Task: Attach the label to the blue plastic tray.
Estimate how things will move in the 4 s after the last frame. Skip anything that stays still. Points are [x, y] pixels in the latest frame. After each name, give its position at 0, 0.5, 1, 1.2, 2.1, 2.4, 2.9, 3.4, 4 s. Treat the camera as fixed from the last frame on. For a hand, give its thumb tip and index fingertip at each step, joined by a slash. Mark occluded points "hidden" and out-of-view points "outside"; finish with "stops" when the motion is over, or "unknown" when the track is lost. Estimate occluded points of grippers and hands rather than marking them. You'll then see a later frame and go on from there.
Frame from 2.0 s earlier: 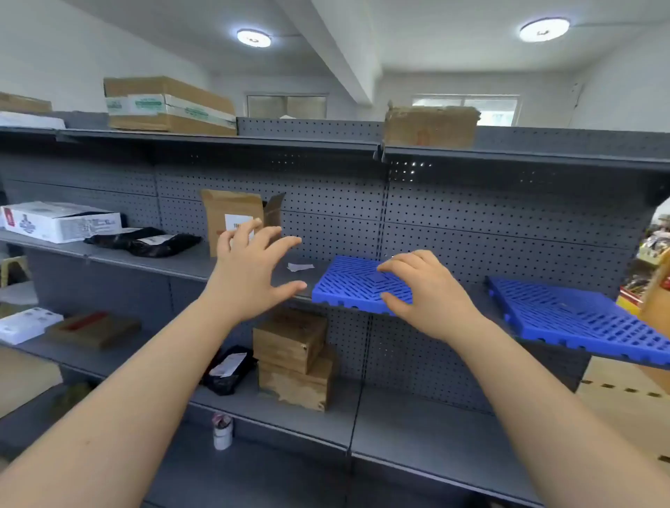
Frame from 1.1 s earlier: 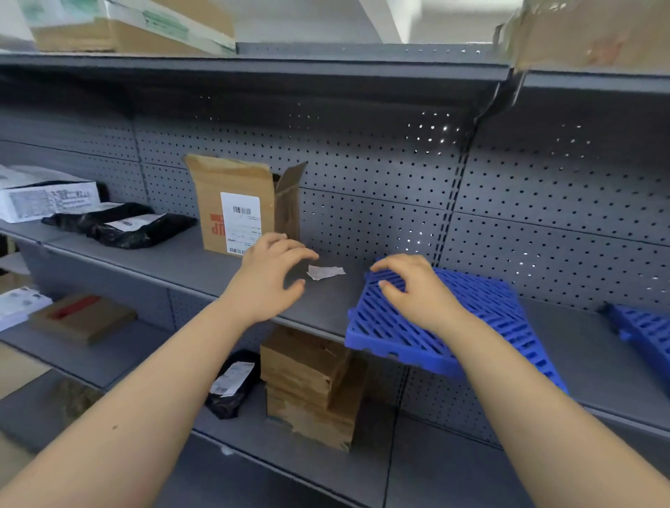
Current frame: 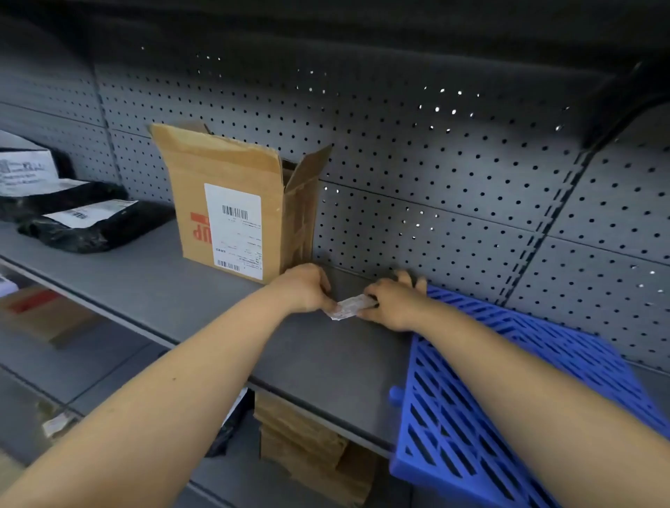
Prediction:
white paper label: [353, 307] [351, 306] [346, 277] [351, 272] [416, 304] [460, 341] [546, 394] [548, 448] [546, 455]
left hand: [339, 312]/[328, 294] [336, 310]/[332, 309] [322, 263]/[318, 265] [336, 264]/[320, 245] [391, 304]/[387, 297] [429, 337]/[429, 331] [513, 380]/[512, 376] [533, 444]/[523, 460] outside/[562, 467]
right hand: [356, 309]/[363, 295] [354, 311]/[356, 279] [364, 266]/[362, 267] [371, 255]/[366, 256] [448, 314]/[443, 321] [498, 356]/[492, 366] [664, 437]/[615, 439] outside/[612, 482] outside/[610, 490]

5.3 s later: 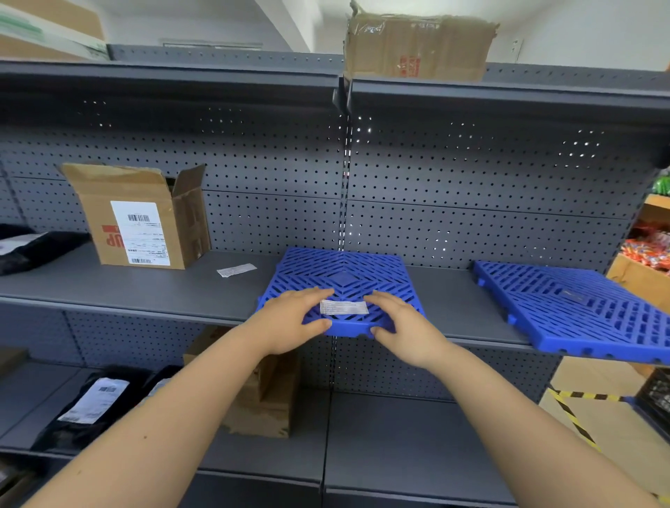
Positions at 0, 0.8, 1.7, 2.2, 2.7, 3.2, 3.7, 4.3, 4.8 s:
white paper label: [237, 270] [237, 270] [237, 256] [279, 231] [349, 233] [458, 243] outside outside [616, 313]
left hand: [329, 320]/[334, 285] [252, 260]/[255, 243] [236, 270]/[236, 264] [279, 244]/[277, 246] [346, 231]/[343, 237] [442, 236]/[448, 239] [620, 286]/[636, 288] [630, 309]/[632, 314] [590, 307]/[572, 315]
right hand: [371, 327]/[363, 294] [312, 263]/[309, 235] [258, 259]/[258, 241] [288, 236]/[291, 233] [362, 240]/[364, 244] [478, 259]/[472, 252] outside outside [641, 327]/[633, 316]

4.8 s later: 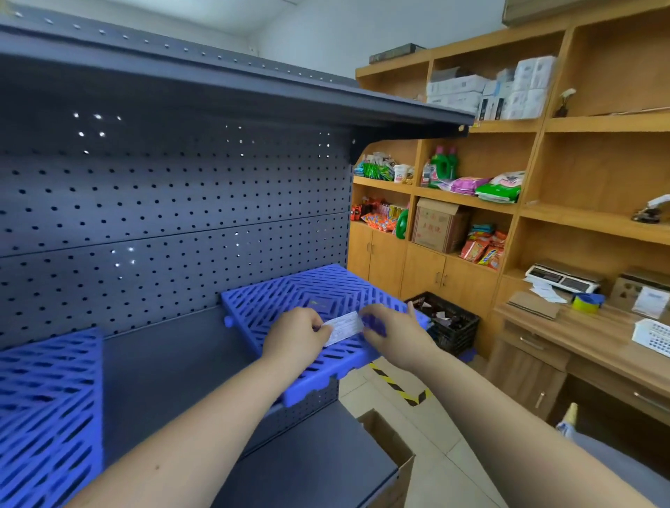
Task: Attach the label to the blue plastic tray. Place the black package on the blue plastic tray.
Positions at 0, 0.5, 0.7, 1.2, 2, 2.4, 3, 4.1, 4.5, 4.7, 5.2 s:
white paper label: [342, 328] [356, 329] [366, 330] [396, 335] [403, 342] [422, 349] [422, 349] hidden hidden hidden hidden
left hand: [326, 323]/[315, 336] [328, 320]/[319, 293] [357, 355]/[341, 325] [368, 372]/[353, 339] [372, 374]/[351, 328] [361, 392]/[340, 324] [264, 479]/[222, 383] unknown
right hand: [367, 326]/[361, 315] [362, 337]/[350, 312] [367, 357]/[351, 320] [386, 368]/[369, 317] [387, 374]/[367, 316] [389, 375]/[371, 314] [319, 406]/[287, 349] unknown

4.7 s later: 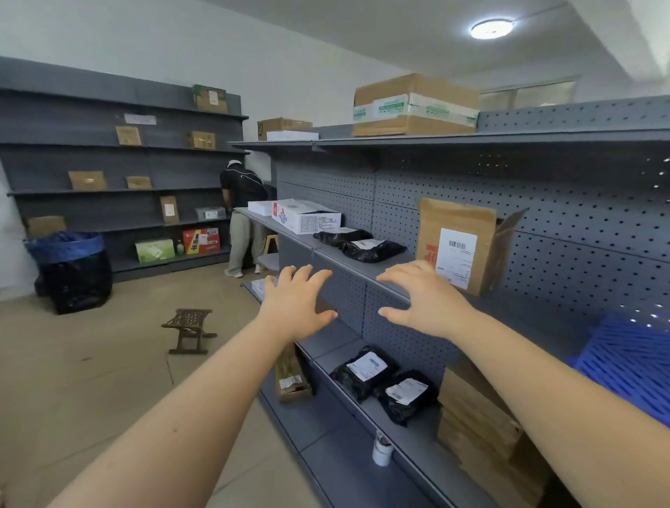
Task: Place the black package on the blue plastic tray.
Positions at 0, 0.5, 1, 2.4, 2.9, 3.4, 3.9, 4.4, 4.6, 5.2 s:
black plastic package with white label: [341, 236] [341, 236] [341, 236] [341, 236] [341, 238] [338, 237] [330, 237] [328, 235] [332, 232] [356, 243]
black plastic package with white label: [373, 249] [373, 249] [373, 249] [373, 249] [368, 254] [364, 254] [359, 253] [358, 254] [365, 253] [394, 295]
left hand: [336, 309]/[330, 264] [299, 261]/[287, 230] [318, 227]/[311, 205] [348, 228]/[353, 220] [350, 242]/[358, 233] [347, 244]/[355, 238] [335, 246]/[347, 240] [331, 245]/[343, 240] [334, 246]/[347, 240] [358, 267]/[376, 258]
right hand: [378, 307]/[375, 274] [324, 267]/[322, 245] [338, 227]/[337, 212] [353, 242]/[370, 234] [354, 245]/[372, 236] [349, 244]/[373, 240] [344, 248]/[364, 240] [340, 251]/[360, 240] [344, 251]/[364, 238] [359, 279]/[388, 271]

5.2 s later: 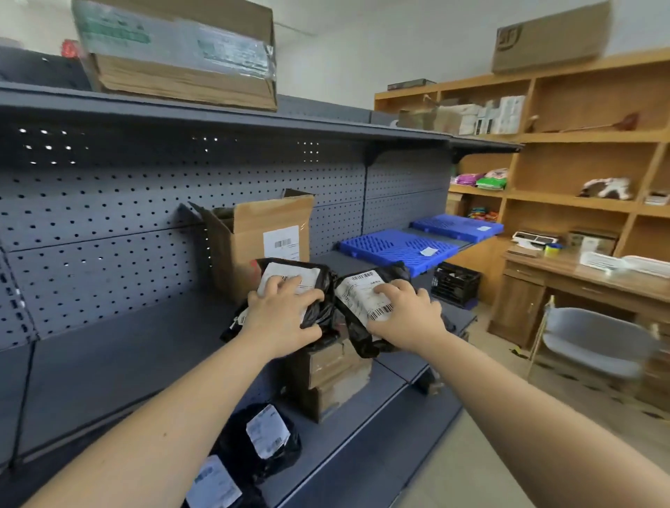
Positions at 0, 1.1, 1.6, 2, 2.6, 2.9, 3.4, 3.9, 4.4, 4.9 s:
black plastic package with white label: [285, 300] [473, 274] [450, 245] [427, 226] [389, 230] [377, 236] [373, 244] [371, 244] [374, 239] [374, 239]
black plastic package with white label: [377, 306] [555, 284] [523, 255] [491, 235] [447, 223] [425, 223] [417, 229] [431, 225] stops
left hand: [317, 323]/[322, 295] [514, 288]/[509, 267] [482, 253]/[480, 237] [449, 229]/[449, 218] [411, 228]/[411, 219] [405, 231]/[404, 222] [408, 230]/[399, 224] [407, 235]/[395, 228] [384, 241]/[368, 231] [352, 267]/[332, 252]
right hand: [366, 320]/[374, 286] [561, 292]/[566, 270] [523, 259]/[531, 243] [492, 239]/[499, 225] [448, 227]/[454, 215] [426, 227]/[428, 215] [417, 227]/[413, 218] [413, 227]/[407, 217] [394, 239]/[383, 224] [363, 268]/[345, 247]

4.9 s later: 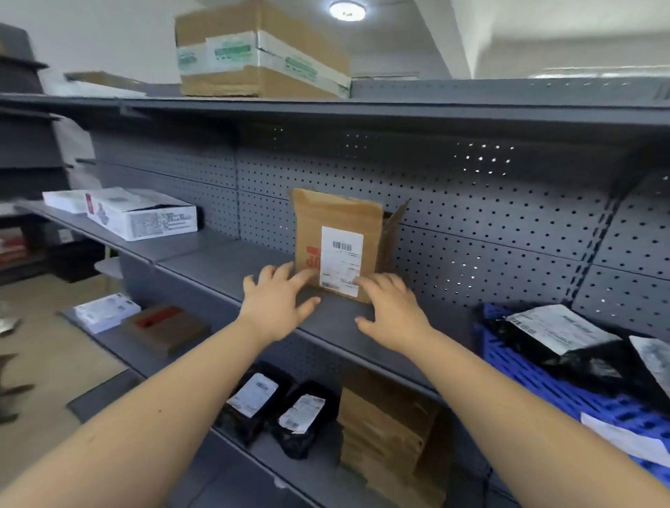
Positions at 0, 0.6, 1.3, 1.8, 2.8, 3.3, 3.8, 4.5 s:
black plastic package with white label: [252, 399] [252, 399] [252, 399] [252, 399] [252, 399] [252, 399] [246, 410] [247, 414]
small black plastic package with white label: [301, 418] [301, 418] [301, 418] [301, 418] [301, 418] [301, 418] [299, 434] [291, 454]
left hand: [318, 294]/[315, 266] [110, 308]/[109, 275] [112, 343]/[116, 317] [192, 359]/[194, 334] [226, 389]/[232, 366] [246, 406]/[255, 383] [256, 421]/[260, 393] [266, 420]/[270, 397]
right hand: [354, 314]/[354, 276] [164, 317]/[161, 283] [151, 356]/[158, 328] [207, 368]/[215, 344] [247, 410]/[263, 396] [271, 410]/[293, 396] [273, 416]/[296, 402] [263, 444]/[286, 415]

